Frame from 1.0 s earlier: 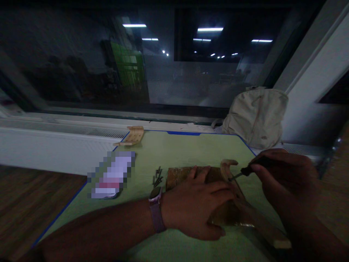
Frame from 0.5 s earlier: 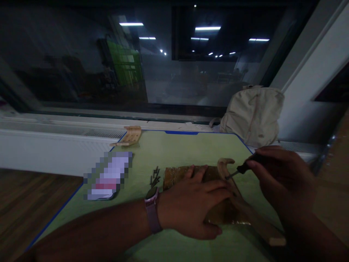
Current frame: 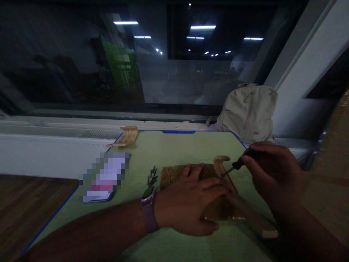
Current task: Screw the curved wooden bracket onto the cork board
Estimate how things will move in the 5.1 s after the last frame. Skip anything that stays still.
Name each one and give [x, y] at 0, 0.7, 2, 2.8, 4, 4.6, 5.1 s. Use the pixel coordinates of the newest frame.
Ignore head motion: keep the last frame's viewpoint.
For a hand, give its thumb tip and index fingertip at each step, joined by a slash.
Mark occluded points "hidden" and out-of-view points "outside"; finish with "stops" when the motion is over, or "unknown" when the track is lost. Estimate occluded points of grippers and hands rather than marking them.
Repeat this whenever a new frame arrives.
left hand: [219, 235]/[230, 193] [219, 234]/[230, 193] [214, 229]/[228, 194] stops
right hand: [240, 156]/[252, 148] [249, 156]/[246, 146] [238, 158]/[248, 146] [246, 162]/[244, 149] [252, 157]/[251, 153] [244, 157]/[244, 149] [244, 157]/[246, 147]

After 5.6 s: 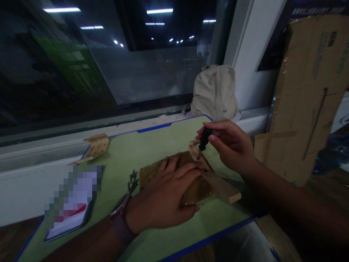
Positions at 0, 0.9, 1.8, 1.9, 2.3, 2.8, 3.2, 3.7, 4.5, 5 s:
right hand: [207, 137]/[205, 128] [210, 137]/[210, 129] [212, 133]/[215, 130] [210, 134]/[217, 131] [210, 136]/[208, 130] [212, 136]/[208, 131] [207, 134]/[208, 127] [207, 136]/[211, 129] [215, 131]/[211, 127] [212, 139]/[203, 127]

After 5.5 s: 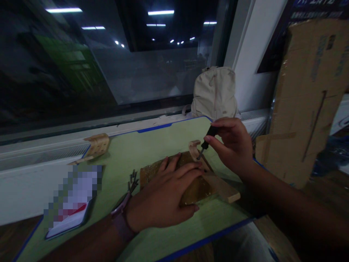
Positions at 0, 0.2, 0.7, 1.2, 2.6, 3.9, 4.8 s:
right hand: [203, 137]/[212, 125] [212, 136]/[208, 129] [208, 138]/[205, 128] [211, 136]/[206, 128] [207, 139]/[211, 131] [211, 138]/[204, 128] [206, 137]/[208, 129]

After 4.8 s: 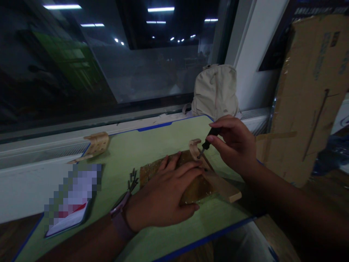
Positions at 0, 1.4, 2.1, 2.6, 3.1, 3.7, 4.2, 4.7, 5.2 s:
right hand: [207, 136]/[209, 128] [209, 132]/[206, 124] [205, 142]/[208, 129] [209, 137]/[211, 127] [207, 144]/[208, 133] [208, 150]/[209, 137] [208, 140]/[204, 129] [210, 141]/[204, 129] [212, 137]/[210, 129]

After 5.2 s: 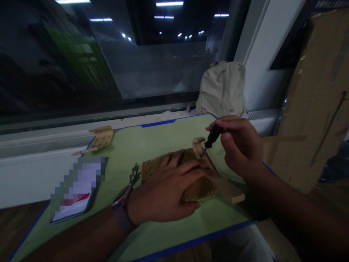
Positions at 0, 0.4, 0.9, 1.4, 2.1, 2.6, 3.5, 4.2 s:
right hand: [218, 136]/[216, 127] [212, 136]/[218, 129] [211, 138]/[222, 130] [210, 139]/[218, 128] [212, 141]/[210, 128] [210, 143]/[206, 129] [206, 143]/[211, 131] [219, 139]/[209, 130]

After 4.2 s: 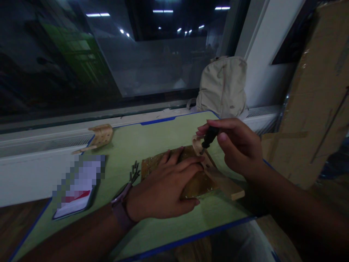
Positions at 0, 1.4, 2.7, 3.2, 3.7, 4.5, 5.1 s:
right hand: [218, 136]/[209, 126] [207, 136]/[216, 124] [213, 136]/[215, 131] [211, 140]/[212, 127] [215, 137]/[213, 123] [209, 140]/[207, 129] [209, 136]/[212, 131]

